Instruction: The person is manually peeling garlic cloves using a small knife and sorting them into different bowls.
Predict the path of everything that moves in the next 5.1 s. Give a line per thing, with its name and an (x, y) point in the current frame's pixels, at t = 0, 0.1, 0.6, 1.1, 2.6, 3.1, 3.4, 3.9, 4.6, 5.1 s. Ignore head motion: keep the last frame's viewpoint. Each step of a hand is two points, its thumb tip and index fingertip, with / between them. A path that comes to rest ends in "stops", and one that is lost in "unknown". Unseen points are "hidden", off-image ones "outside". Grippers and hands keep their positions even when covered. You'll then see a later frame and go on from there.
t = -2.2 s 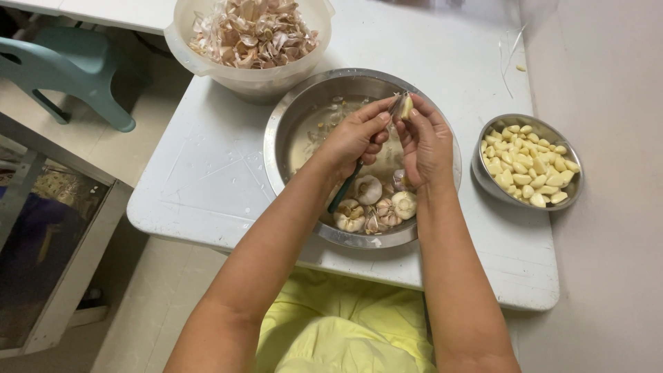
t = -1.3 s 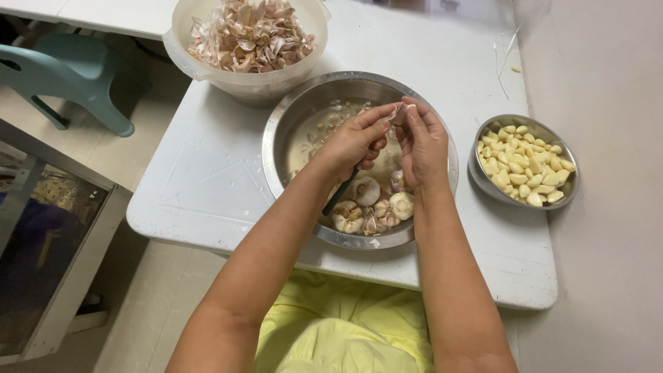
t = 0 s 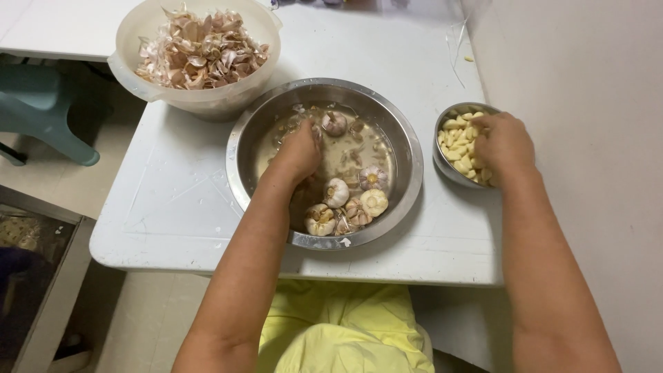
small knife with dark green handle: (302, 178) (302, 185) (298, 186) hidden hidden (322, 125) (327, 132) (328, 141) stops
small garlic clove: hidden hidden hidden hidden (326, 121) (343, 110) (352, 110) stops
left hand: (327, 145)/(321, 130) (322, 156)/(314, 141) (313, 182)/(313, 171) (296, 142)/(290, 129) (313, 110)/(315, 100) (330, 118)/(338, 101) (339, 124)/(348, 104) (344, 127)/(351, 107) (345, 118)/(351, 109) (343, 112)/(348, 104)
right hand: (482, 139)/(471, 124) (487, 143)/(477, 131) (462, 123)/(458, 125) (329, 141)/(317, 124) (333, 129)/(331, 121) (344, 105)/(349, 95) (352, 108)/(355, 99) (357, 110)/(359, 100) (348, 109)/(352, 103) (360, 108)/(360, 98)

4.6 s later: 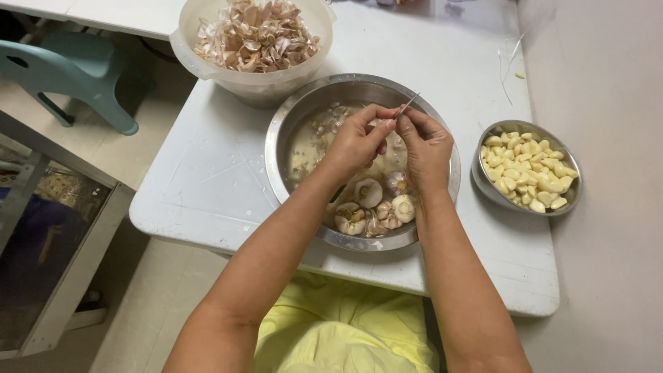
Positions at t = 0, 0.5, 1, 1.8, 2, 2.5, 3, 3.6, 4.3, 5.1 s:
small knife with dark green handle: (375, 146) (376, 144) (360, 132) (361, 132) (359, 131) (361, 129) (364, 126) (368, 130) (370, 128) (361, 127)
small garlic clove: (399, 114) (402, 112) (412, 111) (389, 119) stops
left hand: (391, 121)/(398, 113) (391, 114)/(397, 107) (370, 101)/(374, 88) (387, 120)/(386, 114) (385, 118)/(386, 115) (387, 117)/(387, 108) (380, 122)/(382, 117) (381, 124)/(384, 124) (381, 126)/(389, 127) (388, 117)/(388, 116)
right hand: (396, 112)/(401, 107) (407, 113)/(408, 102) (420, 112)/(417, 100) (388, 124)/(396, 107) (389, 124)/(394, 110) (395, 120)/(397, 109) stops

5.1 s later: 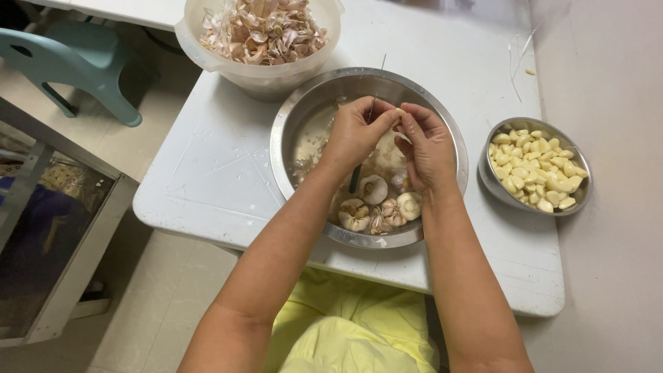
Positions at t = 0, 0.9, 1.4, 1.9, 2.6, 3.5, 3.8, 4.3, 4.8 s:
small knife with dark green handle: (369, 122) (368, 124) (366, 124) (367, 126) (387, 139) (384, 149) (381, 142) (387, 148) (386, 149)
small garlic clove: hidden hidden hidden (400, 115) (420, 107) (425, 105) stops
left hand: (397, 112)/(397, 111) (394, 117)/(393, 117) (390, 110)/(392, 109) (392, 114)/(394, 109) (406, 126)/(414, 103) (406, 118)/(416, 103) (398, 111)/(409, 93) (409, 121)/(422, 99) (408, 120)/(422, 100)
right hand: (403, 115)/(404, 106) (403, 114)/(403, 105) (517, 123)/(509, 112) (396, 119)/(405, 106) (416, 110)/(422, 103) (429, 111)/(431, 102) stops

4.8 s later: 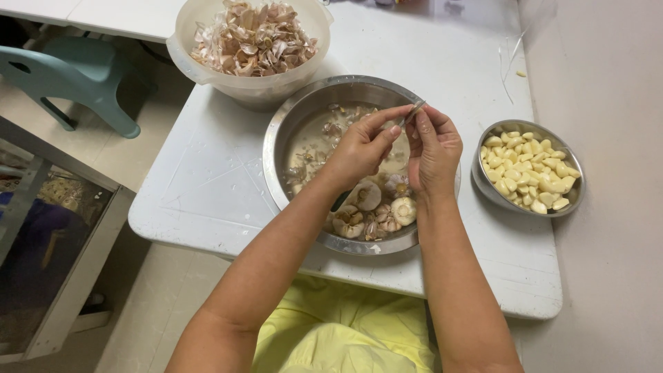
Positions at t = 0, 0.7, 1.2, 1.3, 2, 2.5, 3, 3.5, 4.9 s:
small knife with dark green handle: (376, 154) (377, 155) (374, 157) (371, 147) (379, 153) (373, 154) (361, 143) (345, 146) (279, 150)
left hand: (397, 125)/(410, 106) (398, 128)/(414, 108) (398, 124)/(413, 101) (386, 116)/(398, 91) (400, 128)/(414, 107) (392, 128)/(408, 112) (374, 110)/(384, 88) (355, 112)/(362, 97) (289, 142)/(300, 114)
right hand: (420, 113)/(425, 109) (424, 116)/(423, 104) (421, 117)/(422, 106) (424, 115)/(423, 104) (422, 116)/(422, 103) (419, 117)/(415, 106) (425, 119)/(430, 104) (519, 113)/(518, 107) (334, 198)/(326, 187)

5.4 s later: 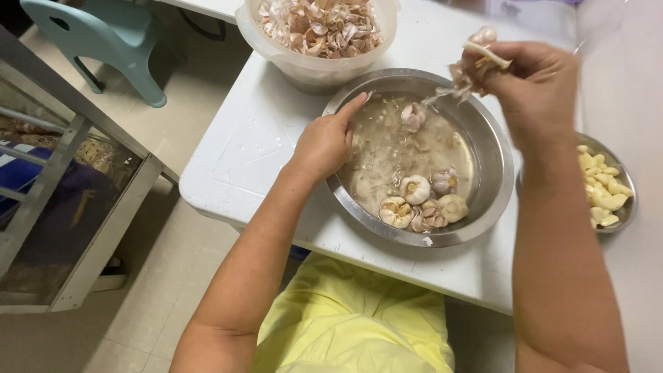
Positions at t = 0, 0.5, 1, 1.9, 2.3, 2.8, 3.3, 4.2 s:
small knife with dark green handle: (336, 133) (336, 134) (335, 137) (353, 145) (373, 137) (390, 133) (386, 130) (378, 127)
clump of wet garlic skins: (474, 64) outside hidden hidden hidden hidden hidden hidden
partial garlic head with brownish cloves: (429, 216) (429, 216) (429, 216) (429, 216) (429, 216) (429, 216) (416, 216) hidden
left hand: (346, 129)/(364, 95) (345, 133)/(365, 98) (342, 134)/(363, 96) (377, 142)/(373, 142) (396, 133)/(396, 130) (415, 130)/(425, 115) (414, 131)/(424, 116) (399, 110)/(409, 91)
right hand: (467, 60)/(471, 53) outside outside (452, 160)/(450, 148) (437, 198)/(444, 183) (429, 203)/(430, 176) (411, 215)/(415, 185) (458, 147)/(453, 135)

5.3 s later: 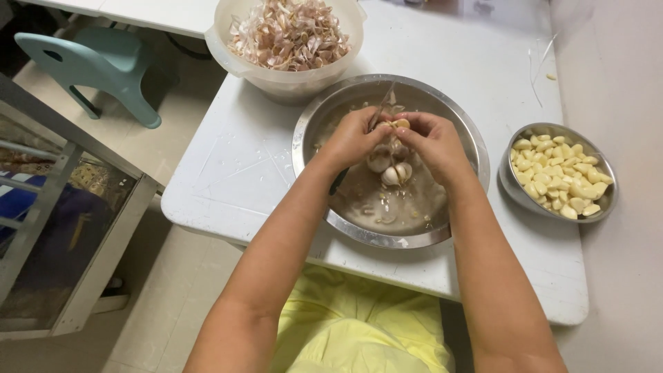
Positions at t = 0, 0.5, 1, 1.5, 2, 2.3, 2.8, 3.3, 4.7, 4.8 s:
small knife with dark green handle: (363, 138) (360, 144) (373, 140) (368, 139) (381, 131) (378, 129) (367, 132) (394, 133) (388, 144) (383, 146)
partial garlic head with brownish cloves: (396, 124) (429, 119) (408, 125) (409, 130) (403, 129) (399, 128) hidden hidden hidden hidden
garlic clove with tan skin: hidden hidden hidden (384, 125) (389, 119) (392, 115) (398, 108) (425, 117) (420, 121) (419, 121)
left hand: (391, 131)/(392, 122) (381, 131)/(380, 127) (405, 132)/(405, 117) (386, 130)/(389, 124) (405, 143)/(402, 124) (393, 133)/(391, 130) (400, 121)/(396, 117) (410, 133)/(420, 105) (411, 121)/(416, 116) (410, 120)/(413, 116)
right hand: (391, 129)/(393, 114) (437, 118)/(435, 105) (408, 127)/(411, 112) (414, 128)/(403, 111) (403, 129)/(406, 118) (409, 128)/(403, 123) (417, 121)/(419, 113) (427, 120)/(431, 107) (424, 123)/(427, 111) (425, 123)/(426, 111)

